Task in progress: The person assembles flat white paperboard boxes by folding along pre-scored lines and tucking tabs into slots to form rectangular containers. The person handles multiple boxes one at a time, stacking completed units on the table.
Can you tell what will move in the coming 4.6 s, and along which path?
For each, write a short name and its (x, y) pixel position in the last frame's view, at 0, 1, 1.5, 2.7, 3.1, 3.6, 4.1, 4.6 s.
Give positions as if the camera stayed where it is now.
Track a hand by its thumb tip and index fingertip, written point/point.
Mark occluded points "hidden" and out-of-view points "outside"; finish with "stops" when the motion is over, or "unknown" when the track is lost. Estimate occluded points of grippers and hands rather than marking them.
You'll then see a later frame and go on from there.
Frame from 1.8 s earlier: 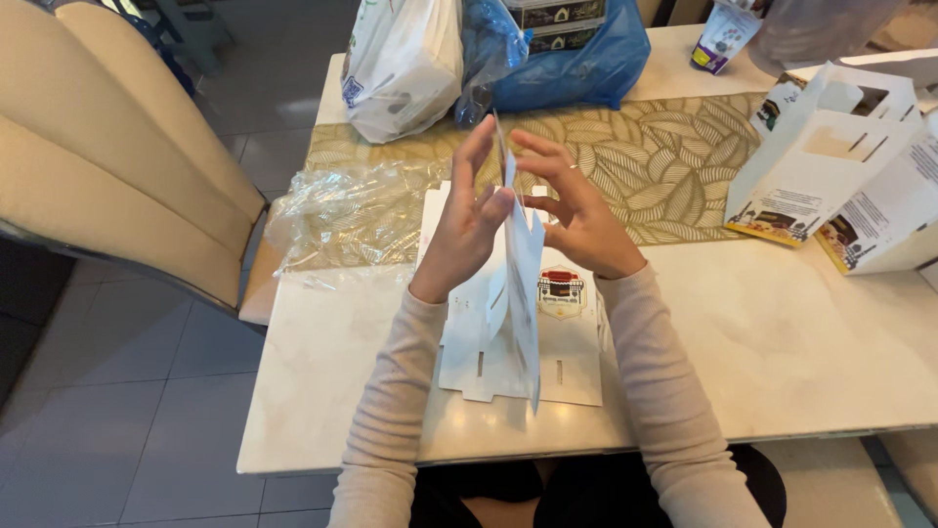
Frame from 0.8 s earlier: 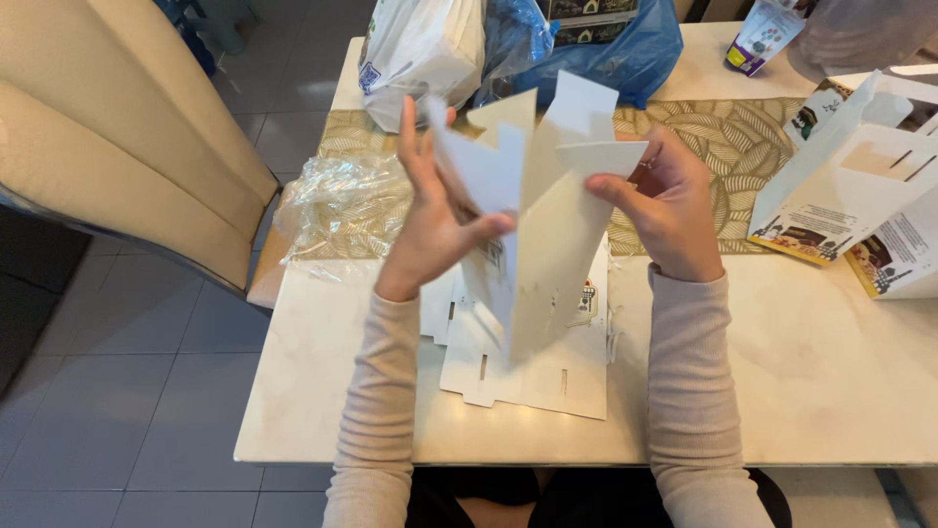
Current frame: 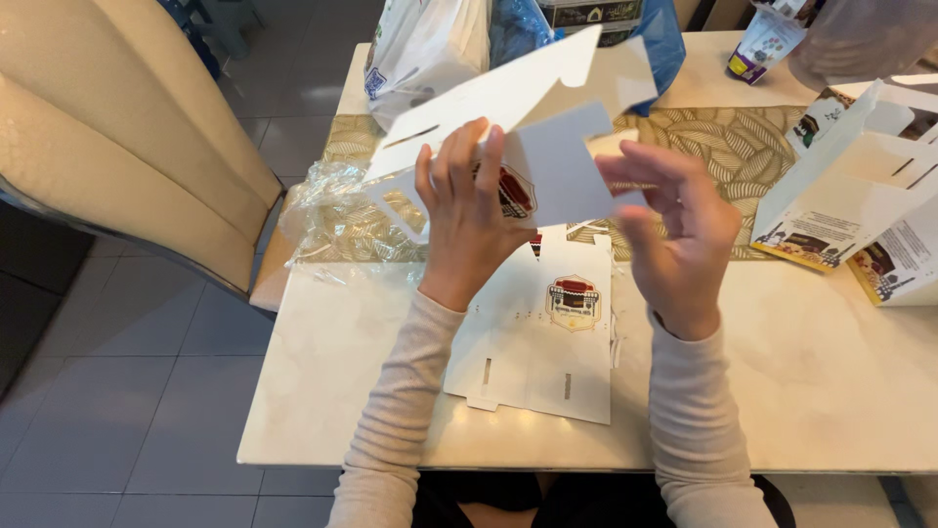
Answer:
white printed paperboard box: (506, 154) (507, 161) (508, 162) (541, 176) (560, 172) (551, 161) (563, 167) (565, 165)
left hand: (552, 219)/(495, 133) (568, 224)/(564, 172) (571, 209)/(530, 155) (552, 255)/(576, 184) (559, 262)/(549, 187) (555, 239)/(523, 163) (571, 242)/(551, 167) (561, 246)/(528, 167)
right hand: (638, 191)/(636, 144) (572, 179)/(578, 164) (567, 188)/(576, 187) (598, 229)/(642, 147) (618, 196)/(639, 169) (569, 219)/(567, 175) (567, 224)/(578, 223) (588, 206)/(598, 209)

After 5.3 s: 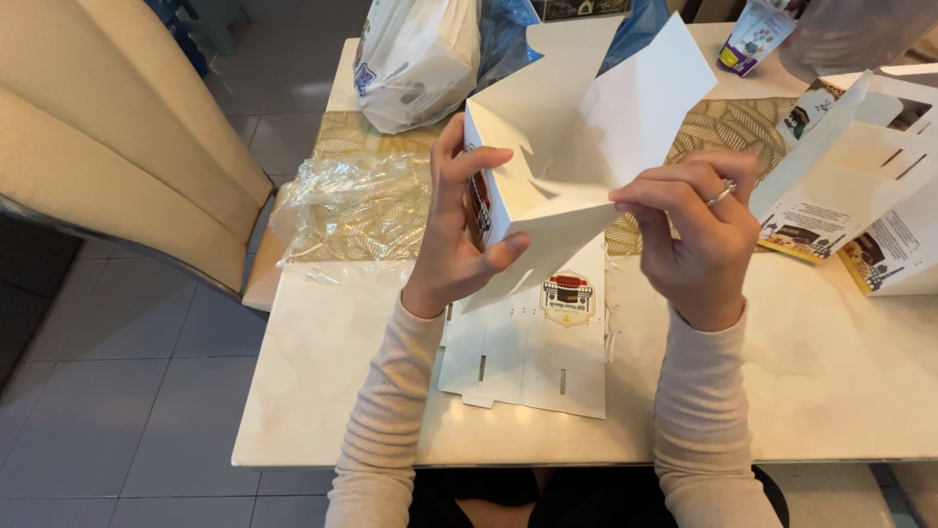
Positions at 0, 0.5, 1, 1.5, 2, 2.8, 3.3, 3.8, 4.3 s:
white printed paperboard box: (557, 176) (564, 177) (569, 180) (568, 179) (587, 211) (507, 233) (521, 246) (538, 235) (538, 228)
left hand: (533, 243)/(499, 159) (572, 288)/(573, 192) (563, 276)/(565, 194) (563, 281)/(564, 198) (507, 240)/(481, 143) (417, 221)/(477, 149) (415, 232)/(501, 173) (543, 312)/(523, 183) (561, 308)/(565, 207)
right hand: (617, 190)/(623, 190) (578, 201)/(592, 160) (621, 212)/(637, 192) (625, 190)/(612, 162) (686, 175)/(696, 112) (524, 281)/(520, 273) (562, 278)/(572, 272) (606, 247)/(606, 216) (607, 233)/(620, 209)

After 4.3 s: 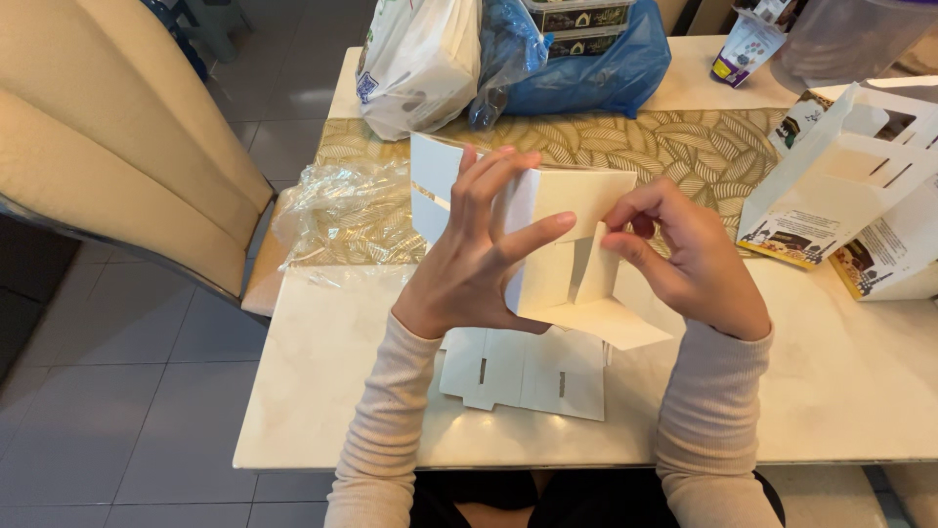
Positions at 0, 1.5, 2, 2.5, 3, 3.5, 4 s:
left hand: (561, 316)/(567, 217) (559, 242)/(522, 158) (586, 266)/(540, 180) (547, 236)/(504, 184) (547, 281)/(530, 189) (560, 320)/(584, 227) (564, 317)/(588, 228)
right hand: (606, 243)/(619, 219) (589, 209)/(579, 200) (574, 230)/(575, 229) (596, 219)/(613, 209) (616, 202)/(626, 190) (605, 216)/(610, 206) (606, 220)/(612, 212)

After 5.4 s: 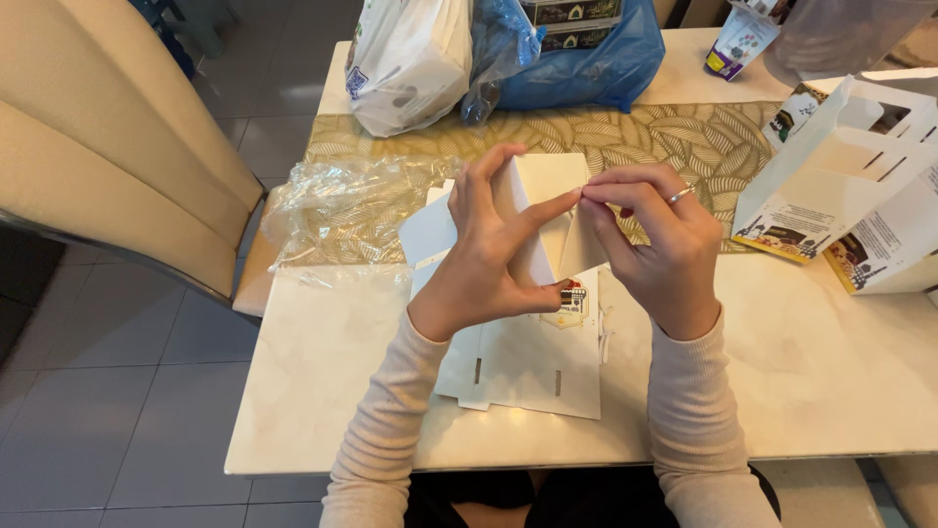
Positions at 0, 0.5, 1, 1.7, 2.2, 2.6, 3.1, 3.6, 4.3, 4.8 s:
white printed paperboard box: (520, 227) (498, 230) (494, 230) (490, 217) (526, 182) (512, 173) (506, 168) (512, 172) (541, 113) (682, 168)
left hand: (565, 296)/(576, 198) (559, 300)/(588, 212) (565, 298)/(583, 204) (544, 295)/(564, 185) (535, 277)/(514, 178) (545, 283)/(530, 193) (549, 281)/(558, 220) (555, 284)/(525, 198) (442, 189)/(492, 170) (585, 240)/(595, 231)
right hand: (589, 196)/(597, 190) (601, 206)/(613, 196) (597, 205)/(609, 197) (649, 192)/(658, 190) (626, 209)/(618, 178) (584, 207)/(600, 197) (585, 197)/(608, 189) (573, 199)/(631, 161) (602, 228)/(669, 120) (748, 164)/(781, 157)

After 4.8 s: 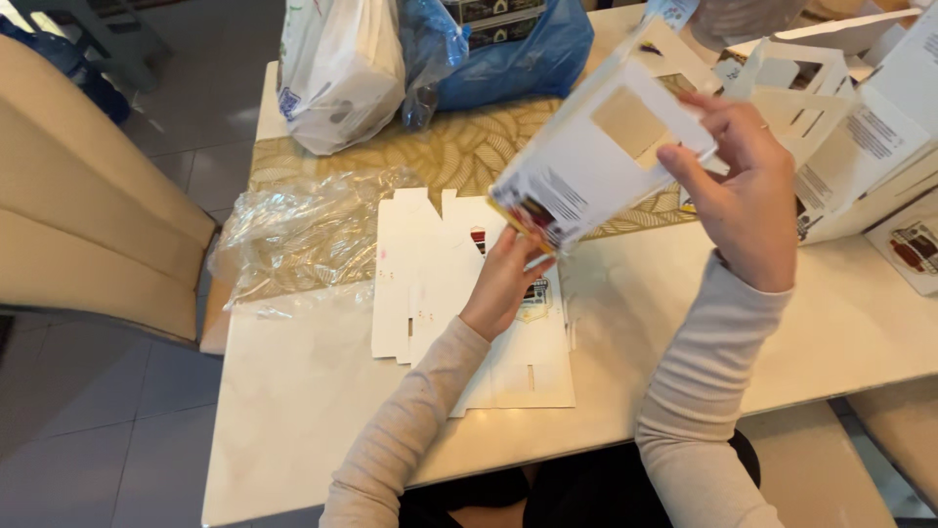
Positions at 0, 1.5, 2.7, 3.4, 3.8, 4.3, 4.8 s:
white printed paperboard box: (601, 154) (655, 189) stops
white printed paperboard box: (495, 301) (471, 304) (428, 261) (435, 228) (431, 205) (428, 204) (424, 203)
flat white paperboard box blank: hidden hidden (405, 285) (383, 283) (345, 305) stops
left hand: (530, 234)/(539, 224) (433, 270)/(412, 261) (352, 249)/(355, 244) (340, 250)/(344, 242) (410, 205)/(367, 180) (412, 182)/(430, 172) (406, 177)/(410, 181)
right hand: (654, 143)/(685, 133) (498, 292)/(483, 257) (478, 223)/(491, 171) (500, 165)/(505, 168) (514, 143)/(511, 147) (490, 167)/(497, 150) (493, 176)/(495, 185)

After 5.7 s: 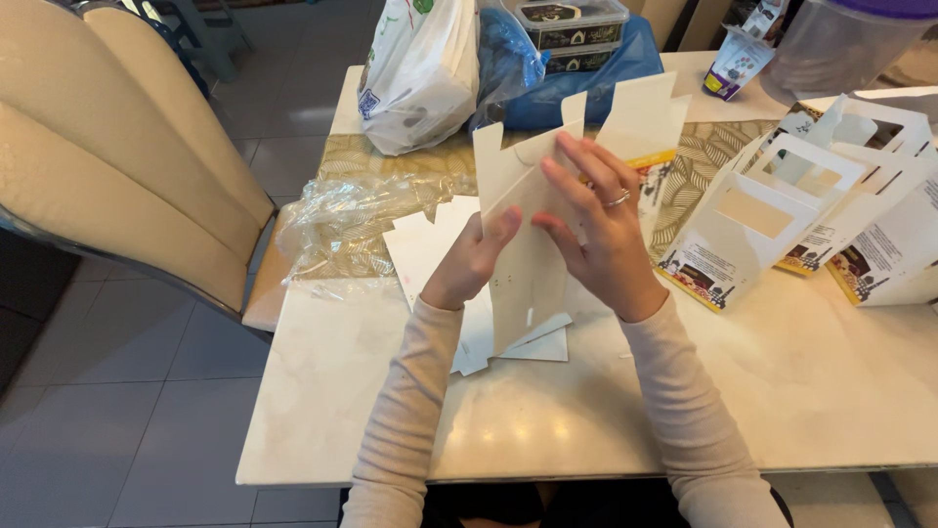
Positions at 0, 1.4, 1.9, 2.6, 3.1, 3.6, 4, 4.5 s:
white printed paperboard box: (557, 213) (563, 278) (567, 184) (552, 174) (520, 185) (532, 190) (520, 178) (507, 187)
left hand: (511, 212)/(536, 201) (517, 366)/(539, 195) (578, 277)/(488, 159) (592, 264)/(526, 190) (582, 248)/(552, 208) (567, 217)/(556, 185) (581, 237)/(517, 170) (575, 220)/(532, 176)
right hand: (536, 217)/(549, 158) (584, 280)/(612, 261) (655, 203)/(673, 193) (624, 210)/(621, 212) (612, 183)/(616, 169) (552, 209)/(551, 171) (542, 246)/(565, 169) (549, 214)/(562, 206)

